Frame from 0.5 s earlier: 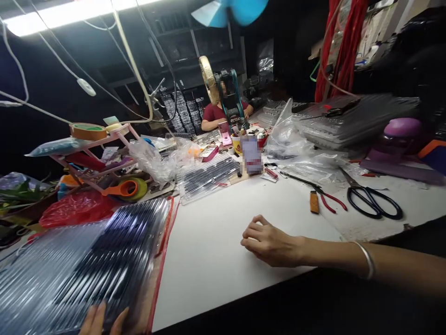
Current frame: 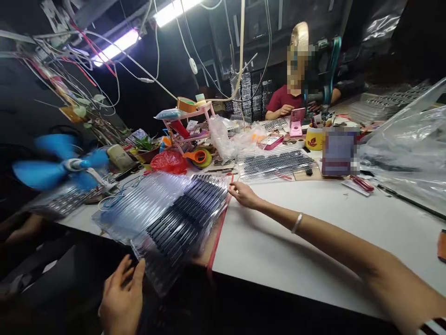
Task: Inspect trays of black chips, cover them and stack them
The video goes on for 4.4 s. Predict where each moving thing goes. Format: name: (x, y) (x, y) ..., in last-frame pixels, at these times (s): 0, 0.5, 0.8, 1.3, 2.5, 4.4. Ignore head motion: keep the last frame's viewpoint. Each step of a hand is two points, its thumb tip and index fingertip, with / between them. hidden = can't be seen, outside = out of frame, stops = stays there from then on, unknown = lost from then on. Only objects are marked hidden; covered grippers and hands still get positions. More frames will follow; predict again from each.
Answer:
clear tray of black chips: (181, 221) (239, 263) (311, 245) (313, 238) (315, 237) (326, 237)
clear ribbed plastic tray cover: (181, 220) (238, 260) (307, 242) (306, 237) (204, 206) (212, 197)
right hand: (228, 195)/(228, 190) (306, 246)/(301, 248) (390, 270)/(382, 252) (369, 254)/(361, 232) (393, 261)/(378, 241) (393, 238)/(368, 231)

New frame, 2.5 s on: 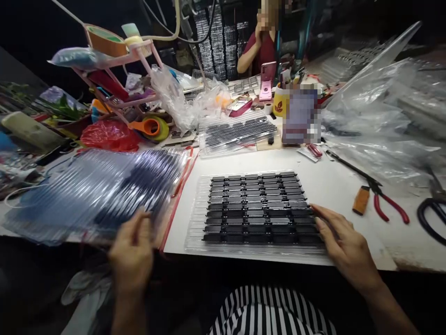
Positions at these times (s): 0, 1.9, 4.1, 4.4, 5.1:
clear tray of black chips: (256, 212) (265, 224) (262, 204) (265, 203) (264, 197)
clear ribbed plastic tray cover: (136, 194) (147, 181) stops
left hand: (145, 223)/(138, 210) (148, 206)/(163, 184) (184, 213)/(191, 195) (179, 210)/(191, 197) (182, 216)/(184, 196)
right hand: (318, 222)/(311, 206) (321, 205)/(303, 201) (311, 204)/(305, 189) (314, 205)/(307, 190) (309, 198)/(286, 193)

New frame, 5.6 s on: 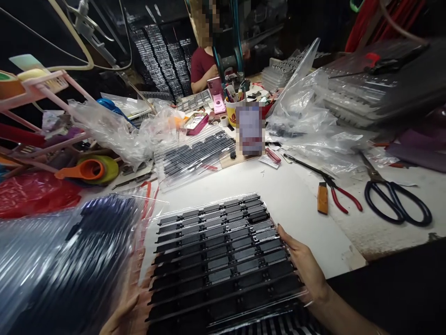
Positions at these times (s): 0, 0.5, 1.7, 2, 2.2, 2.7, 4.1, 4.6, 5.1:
clear tray of black chips: (215, 261) (215, 263) (217, 265) (223, 260) (221, 251) (221, 244) (215, 242) (207, 236) (218, 237)
left hand: (144, 296)/(138, 259) (141, 289)/(139, 253) (142, 290)/(144, 253) (141, 280)/(149, 250) (141, 272)/(156, 245) (144, 269)/(157, 242) (138, 276)/(145, 250) (134, 258)/(139, 234) (144, 264)/(153, 241)

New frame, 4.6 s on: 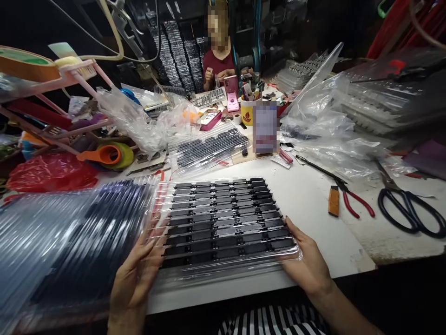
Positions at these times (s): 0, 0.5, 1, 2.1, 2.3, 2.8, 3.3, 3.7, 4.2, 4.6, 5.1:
clear tray of black chips: (220, 223) (229, 226) (228, 227) (221, 224) (220, 224) (222, 224) (220, 227) (217, 223) (213, 225) (215, 221) (216, 221)
left hand: (151, 236)/(154, 216) (159, 243)/(166, 224) (156, 243)/(163, 224) (153, 276)/(154, 239) (152, 278)/(152, 240) (157, 278)/(155, 239) (154, 272)/(158, 240) (159, 271)/(162, 240) (157, 264)/(160, 239) (158, 259)/(162, 239) (158, 261)/(163, 239)
right hand: (282, 219)/(278, 209) (291, 225)/(284, 211) (288, 225)/(280, 212) (285, 225)/(273, 216) (283, 223)/(270, 215) (286, 225)/(276, 214) (290, 230)/(279, 216) (287, 229)/(277, 216) (287, 227)/(274, 219) (288, 227)/(275, 220) (289, 231)/(272, 224)

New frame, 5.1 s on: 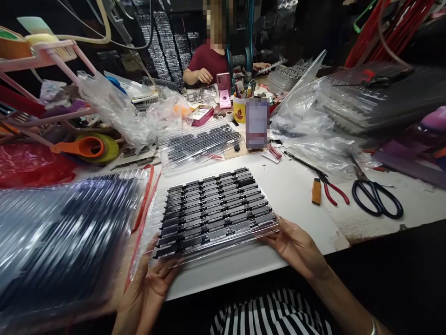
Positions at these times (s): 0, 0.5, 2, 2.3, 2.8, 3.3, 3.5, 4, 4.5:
clear tray of black chips: (209, 212) (210, 211) (212, 210) (211, 207) (205, 206) (210, 207) (212, 207) (209, 236) (206, 241)
left hand: (147, 255)/(152, 234) (155, 257)/(155, 235) (136, 257)/(153, 236) (128, 252)/(148, 234) (123, 249)/(141, 229) (124, 248)/(142, 229) (127, 249)/(143, 230) (132, 272)/(131, 247) (194, 293)/(166, 269)
right hand: (278, 217)/(263, 212) (277, 219)/(263, 216) (278, 218)/(266, 223) (281, 210)/(267, 222) (286, 206)/(273, 218) (287, 208)/(274, 221) (286, 208)/(273, 218) (260, 295)/(255, 316) (265, 209)/(255, 203)

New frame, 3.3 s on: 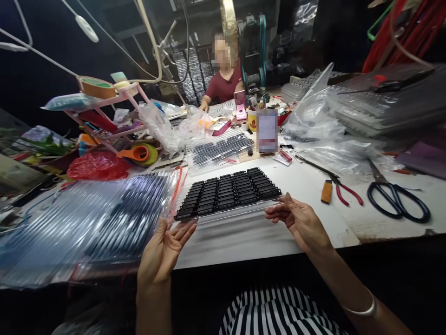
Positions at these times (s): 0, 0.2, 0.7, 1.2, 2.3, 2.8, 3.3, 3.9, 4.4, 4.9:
clear tray of black chips: (224, 195) (226, 194) (223, 219) (221, 223) (234, 222) (230, 219) (234, 219) (237, 216) (238, 213) (238, 210)
left hand: (164, 218)/(175, 210) (166, 219)/(175, 210) (168, 237)/(167, 221) (210, 260)/(190, 242) (160, 222)/(159, 211) (173, 220)/(171, 211) (176, 222)/(175, 213) (183, 209)/(180, 201) (178, 206)/(180, 196) (176, 206)/(176, 195)
right hand: (285, 195)/(275, 206) (284, 195)/(275, 205) (262, 264)/(259, 284) (270, 199)/(262, 195) unknown

